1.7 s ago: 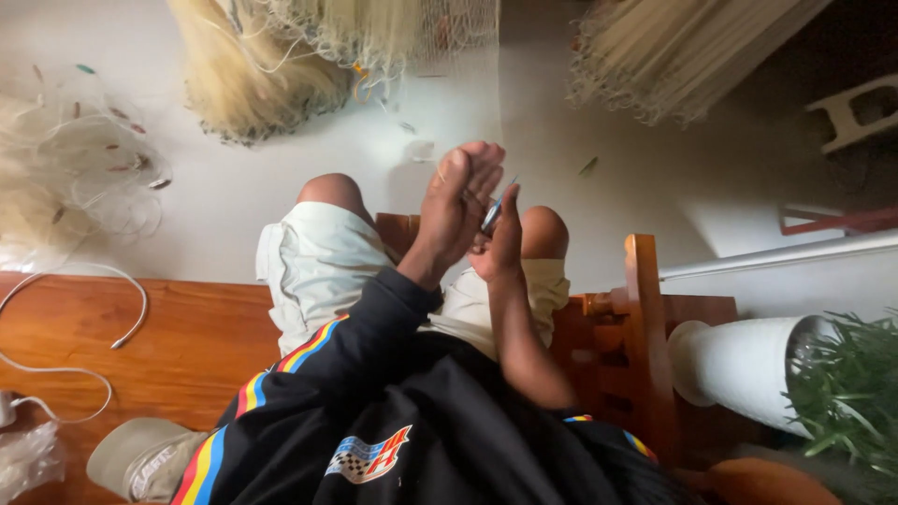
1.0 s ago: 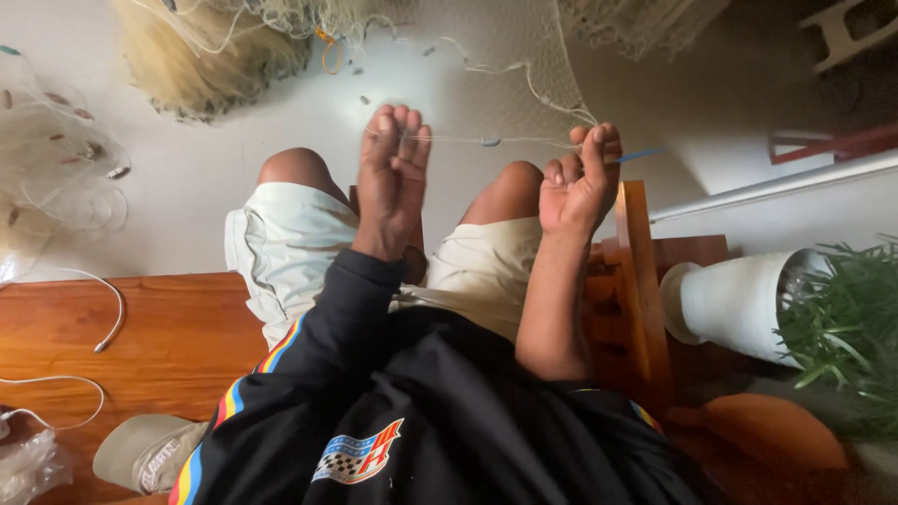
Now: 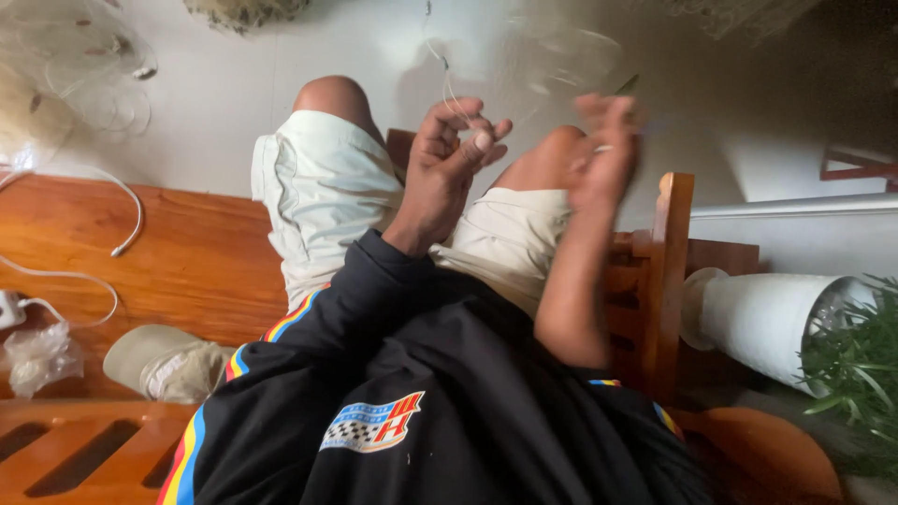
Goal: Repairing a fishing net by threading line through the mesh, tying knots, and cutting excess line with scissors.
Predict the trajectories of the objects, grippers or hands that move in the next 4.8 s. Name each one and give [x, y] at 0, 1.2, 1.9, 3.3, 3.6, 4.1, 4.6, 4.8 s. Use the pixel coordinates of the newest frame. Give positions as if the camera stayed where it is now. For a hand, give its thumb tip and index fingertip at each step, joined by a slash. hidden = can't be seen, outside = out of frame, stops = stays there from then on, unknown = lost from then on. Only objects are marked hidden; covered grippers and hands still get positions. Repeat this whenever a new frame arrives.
white mesh fishing net with weighted line: [519, 56] [643, 33] [730, 9] [619, 65] [598, 61] [580, 50] [545, 62] [538, 68]
blue netting needle: [638, 132] [753, 176] [876, 221] [756, 186] [741, 190] [727, 188] [698, 192] [686, 196]
left hand: [488, 141]/[476, 114] [410, 20]/[428, 21] outside outside outside outside outside outside
right hand: [622, 105]/[597, 110] [749, 133]/[732, 125] [881, 173]/[868, 160] [732, 133]/[717, 135] [729, 141]/[706, 140] [710, 143]/[683, 145] [680, 149]/[653, 147] [663, 154]/[637, 155]

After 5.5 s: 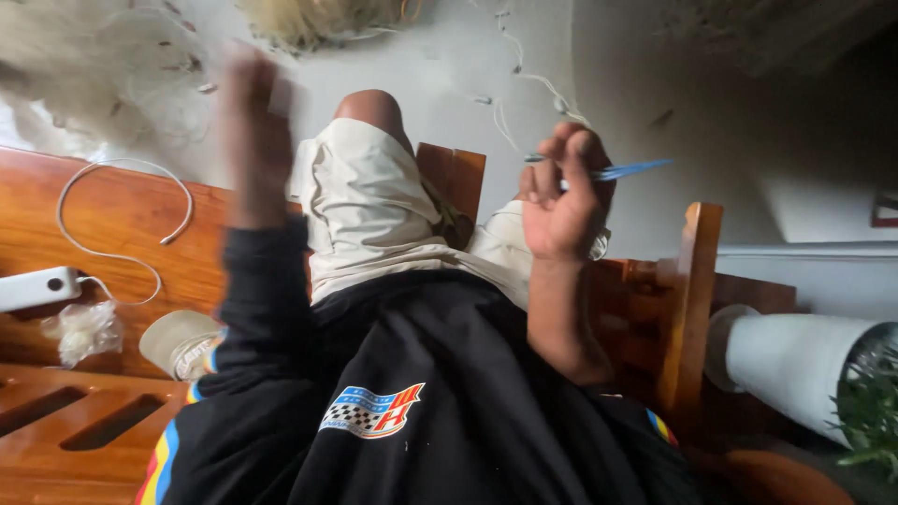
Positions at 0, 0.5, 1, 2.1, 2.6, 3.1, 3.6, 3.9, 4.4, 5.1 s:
white mesh fishing net with weighted line: [533, 70] [518, 63] [484, 75] [448, 83] [438, 81] [442, 88] [439, 93] [436, 94] [436, 96] [443, 97]
blue netting needle: [615, 171] [590, 155] [548, 152] hidden hidden hidden hidden hidden hidden hidden
green-handled scissors: [456, 224] hidden hidden hidden [512, 167] [511, 183] [495, 188] [491, 191] [492, 189] [498, 187]
left hand: [274, 83]/[276, 77] [480, 101]/[492, 100] [438, 112]/[450, 112] [426, 130]/[430, 120] [431, 131]/[431, 122] [430, 131]/[429, 125] [434, 142]/[433, 135] stops
right hand: [575, 141]/[561, 134] [545, 126]/[543, 123] [501, 132]/[495, 130] [458, 215]/[456, 207] [491, 187]/[525, 148] [498, 201]/[526, 168] [490, 204]/[509, 169] stops

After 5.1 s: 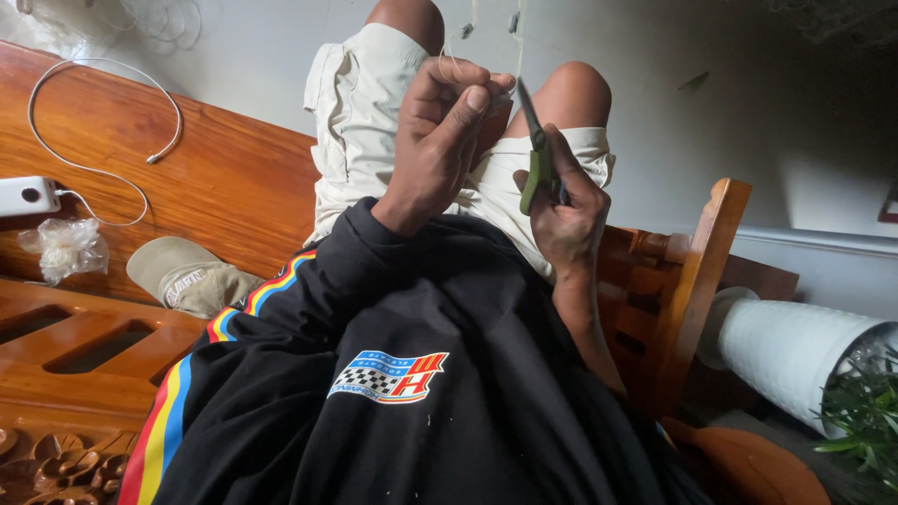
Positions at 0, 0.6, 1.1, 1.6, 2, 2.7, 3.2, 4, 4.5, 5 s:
white mesh fishing net with weighted line: [494, 28] [488, 28] [493, 30] [495, 27] [508, 26] [510, 33] [505, 32] [508, 32] [514, 28] outside
green-handled scissors: [537, 147] [543, 147] [549, 148] [565, 150] [566, 143] [571, 144] [566, 147] [565, 144] [575, 148] [528, 210]
left hand: [479, 94]/[480, 82] [479, 88]/[471, 73] [487, 93]/[480, 82] [485, 87]/[477, 77] [490, 95]/[484, 83] [499, 103]/[493, 94] [491, 102]/[486, 96] [492, 102]/[486, 95] [498, 102]/[493, 97] [594, 100]/[591, 66]
right hand: [524, 172]/[555, 131] [533, 166]/[563, 132] [542, 167]/[564, 134] [536, 172]/[580, 135] [548, 160]/[581, 127] [552, 159]/[584, 127] [544, 162]/[572, 133] [551, 156]/[578, 123] [552, 168]/[583, 131] [522, 200]/[533, 185]

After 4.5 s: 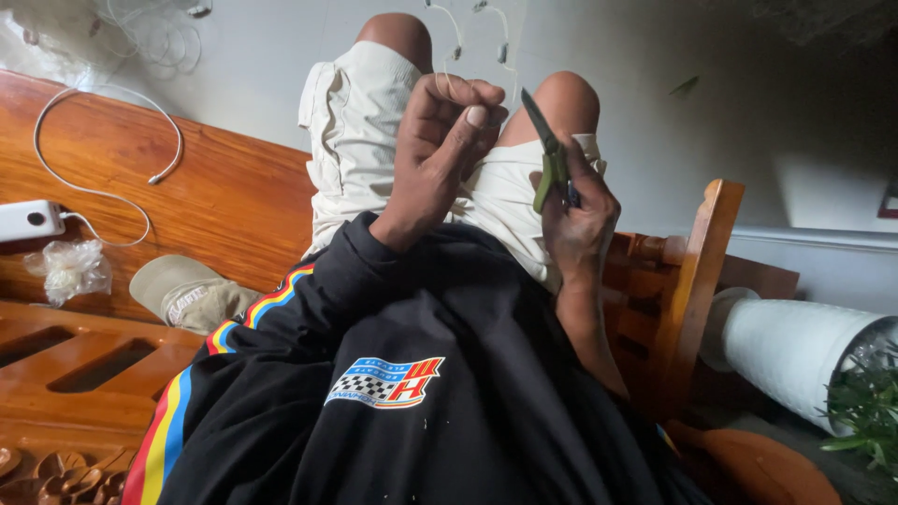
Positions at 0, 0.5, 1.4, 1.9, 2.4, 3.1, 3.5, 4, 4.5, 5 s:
white mesh fishing net with weighted line: [488, 42] outside outside [575, 10] outside [571, 12] [553, 12] [512, 9] [546, 28] [560, 32]
blue netting needle: hidden hidden hidden [881, 31] [742, 16] [675, 51] [673, 60] [666, 69] [663, 64] [657, 53]
green-handled scissors: [549, 151] [516, 214] [480, 207] stops
left hand: [477, 111]/[472, 107] [570, 106]/[567, 74] [626, 126]/[610, 116] [597, 141]/[574, 100] [606, 119]/[561, 96] [633, 140]/[576, 107] [586, 97]/[551, 93] [522, 63]/[489, 68] [590, 143]/[543, 120] [598, 143]/[583, 120]
right hand: [538, 173]/[565, 136] [513, 206]/[523, 191] [648, 140]/[618, 145] [867, 66]/[824, 46] [725, 39]/[677, 42] [616, 76]/[662, 31] [598, 93]/[662, 29] [667, 90]/[626, 64] [680, 71]/[627, 50] [708, 65]/[625, 37]

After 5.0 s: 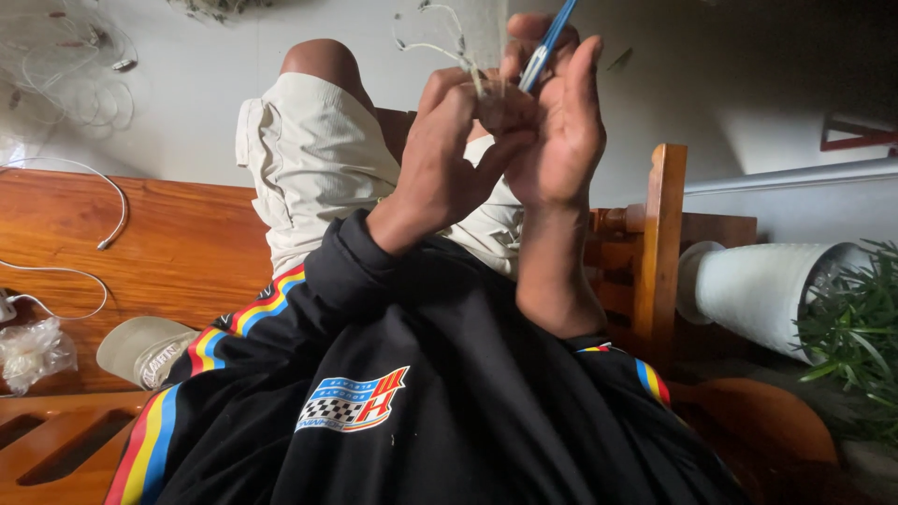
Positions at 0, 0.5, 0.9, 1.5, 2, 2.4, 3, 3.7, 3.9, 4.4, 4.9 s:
white mesh fishing net with weighted line: [460, 35] [398, 31] [430, 34] [425, 31] [400, 34] [373, 30] [376, 40] [392, 54] [393, 55] [412, 47] [417, 34]
blue netting needle: [549, 42] [580, 62] [661, 55] [552, 109] [486, 130] [525, 111] [524, 127] [509, 144] [511, 151] [491, 172] [481, 161]
left hand: [521, 134]/[500, 115] [466, 112]/[423, 112] [465, 122]/[431, 119] [456, 125]/[426, 122] [443, 122]/[417, 116] [405, 111]/[385, 115] [406, 128]/[390, 133] [423, 139]/[408, 143] [425, 137]/[408, 142] [441, 138]/[410, 143] [442, 128]/[417, 131]
right hand: [596, 47]/[518, 31] [597, 44]/[582, 44] [655, 62]/[648, 40] [505, 113]/[508, 93] [448, 135]/[453, 110] [469, 102]/[469, 95] [451, 124]/[457, 103] [446, 126]/[454, 107] [449, 128]/[458, 112] [448, 137]/[444, 125] [437, 139]/[436, 120]

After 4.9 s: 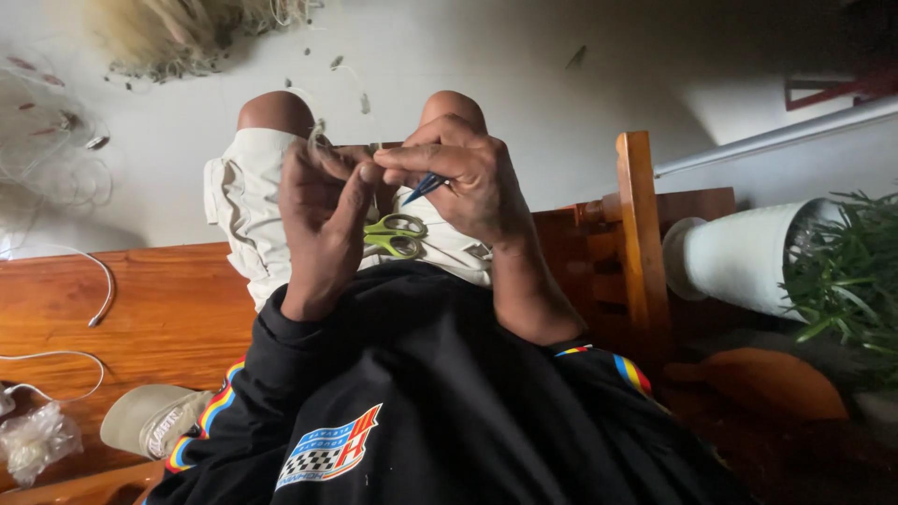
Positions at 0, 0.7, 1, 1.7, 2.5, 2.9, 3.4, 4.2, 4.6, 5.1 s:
white mesh fishing net with weighted line: [340, 84] [315, 102] [299, 110] [298, 115] [272, 111] [281, 110] [293, 108] [301, 105] [313, 92] [303, 94]
blue netting needle: [424, 188] [419, 157] [412, 167] [422, 190] [385, 162] [371, 174] [361, 166] [349, 159] [388, 205] [378, 190]
left hand: [379, 165]/[357, 170] [348, 175]/[334, 180] [345, 180]/[333, 184] [344, 182]/[330, 191] [315, 175]/[290, 189] [324, 182]/[300, 198] [339, 179]/[312, 197] [353, 176]/[323, 197] [362, 156]/[335, 168] [338, 155]/[317, 174]
right hand: [379, 174]/[373, 157] [371, 150]/[373, 142] [362, 158]/[363, 151] [364, 169]/[366, 164] [382, 179]/[368, 133] [380, 178]/[368, 165] [376, 177]/[373, 154] [378, 175]/[371, 142] [384, 222]/[356, 173] [385, 211]/[383, 189]

